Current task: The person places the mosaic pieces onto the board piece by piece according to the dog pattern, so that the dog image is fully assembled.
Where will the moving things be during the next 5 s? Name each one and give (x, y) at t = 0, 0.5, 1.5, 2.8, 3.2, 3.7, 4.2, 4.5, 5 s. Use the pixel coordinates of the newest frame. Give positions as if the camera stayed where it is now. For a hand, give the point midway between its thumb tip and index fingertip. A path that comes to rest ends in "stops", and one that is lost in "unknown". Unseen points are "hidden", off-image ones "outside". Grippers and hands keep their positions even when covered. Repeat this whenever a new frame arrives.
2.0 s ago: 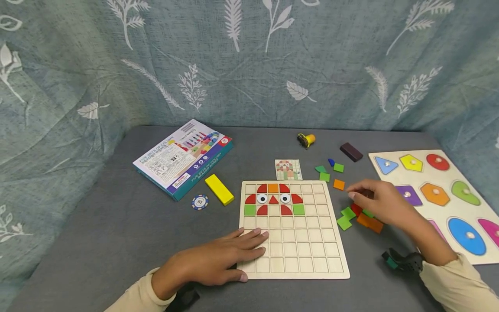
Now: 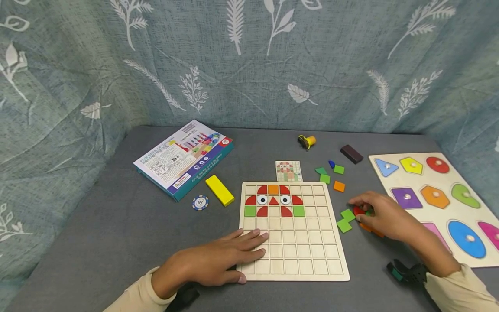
red quarter-circle mosaic tile: (359, 211) (359, 210) (336, 196) (272, 208) (259, 212) (250, 219) stops
right hand: (339, 207) (337, 207) (320, 192) (261, 205) (249, 208) (241, 216) (240, 217) (239, 216) (261, 197)

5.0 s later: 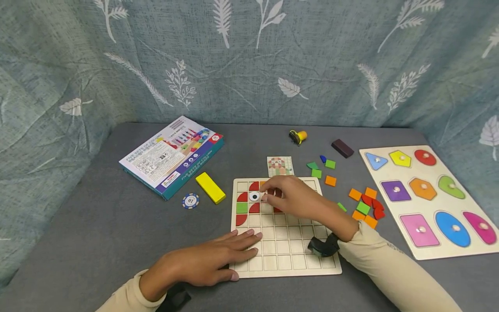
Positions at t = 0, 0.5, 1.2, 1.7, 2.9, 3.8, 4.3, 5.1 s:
red quarter-circle mosaic tile: (379, 213) (379, 213) (379, 213) (379, 213) (374, 215) (372, 209) (352, 196) (318, 195)
right hand: (252, 194) (272, 194) (305, 192) (344, 201) (357, 214) (354, 209) (334, 195) (304, 192)

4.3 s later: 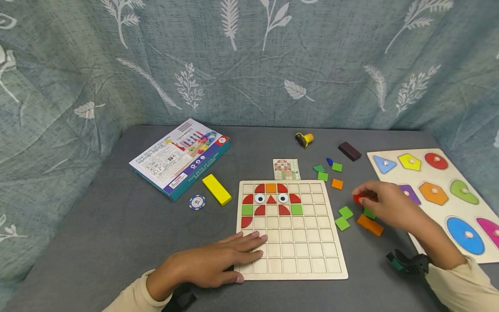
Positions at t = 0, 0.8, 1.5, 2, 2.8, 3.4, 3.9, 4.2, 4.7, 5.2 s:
red quarter-circle mosaic tile: (359, 198) (324, 196) (294, 205) (274, 213) (259, 219) stops
right hand: (342, 197) (311, 194) (282, 202) (262, 212) (249, 217) (250, 218) (248, 222) (248, 221) (257, 207) (283, 194)

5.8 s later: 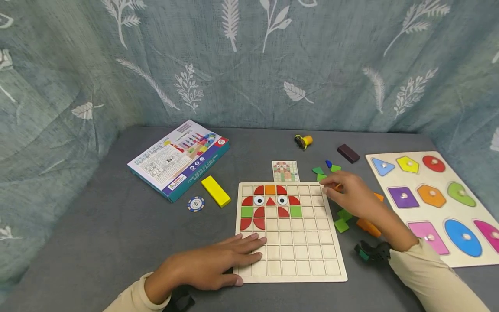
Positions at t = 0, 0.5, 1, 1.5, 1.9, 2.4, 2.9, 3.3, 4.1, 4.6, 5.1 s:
orange square mosaic tile: (338, 186) (338, 186) (335, 186) (335, 186) (336, 186) (332, 186) (318, 188) (304, 196) (280, 212) (271, 221) (272, 225)
right hand: (310, 186) (322, 181) (321, 181) (319, 183) (320, 184) (319, 180) (307, 183) (293, 191) (268, 206) (261, 214) (261, 218)

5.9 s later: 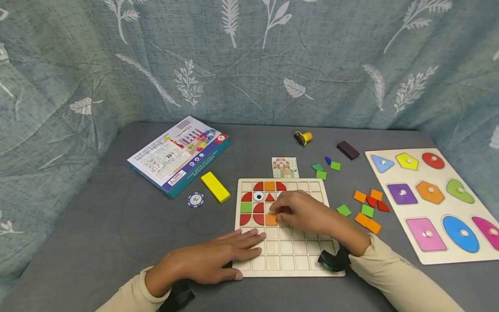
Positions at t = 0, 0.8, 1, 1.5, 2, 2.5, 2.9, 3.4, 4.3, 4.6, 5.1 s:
red quarter-circle mosaic tile: (372, 201) (372, 201) (372, 201) (372, 201) (372, 201) (372, 201) (370, 199) (370, 199) (367, 199) (368, 198) (362, 194)
right hand: (263, 213) (271, 209) (280, 208) (299, 205) (326, 200) (353, 196) (355, 198) (354, 198) (349, 198) (349, 199) (344, 191)

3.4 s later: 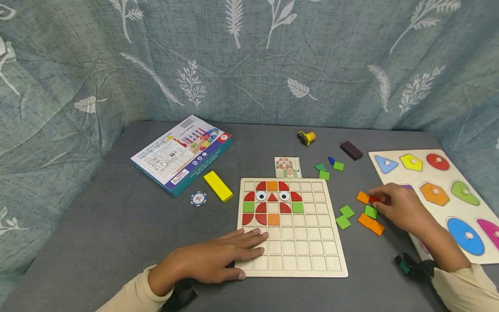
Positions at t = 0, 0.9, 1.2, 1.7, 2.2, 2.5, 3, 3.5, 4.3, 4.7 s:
red quarter-circle mosaic tile: (373, 200) (371, 200) (372, 200) (365, 196) (353, 193) (346, 194) (327, 198) (307, 206) (286, 219) (287, 220)
right hand: (357, 199) (351, 199) (352, 200) (347, 192) (337, 192) (329, 192) (310, 196) (293, 203) (272, 215) (274, 214)

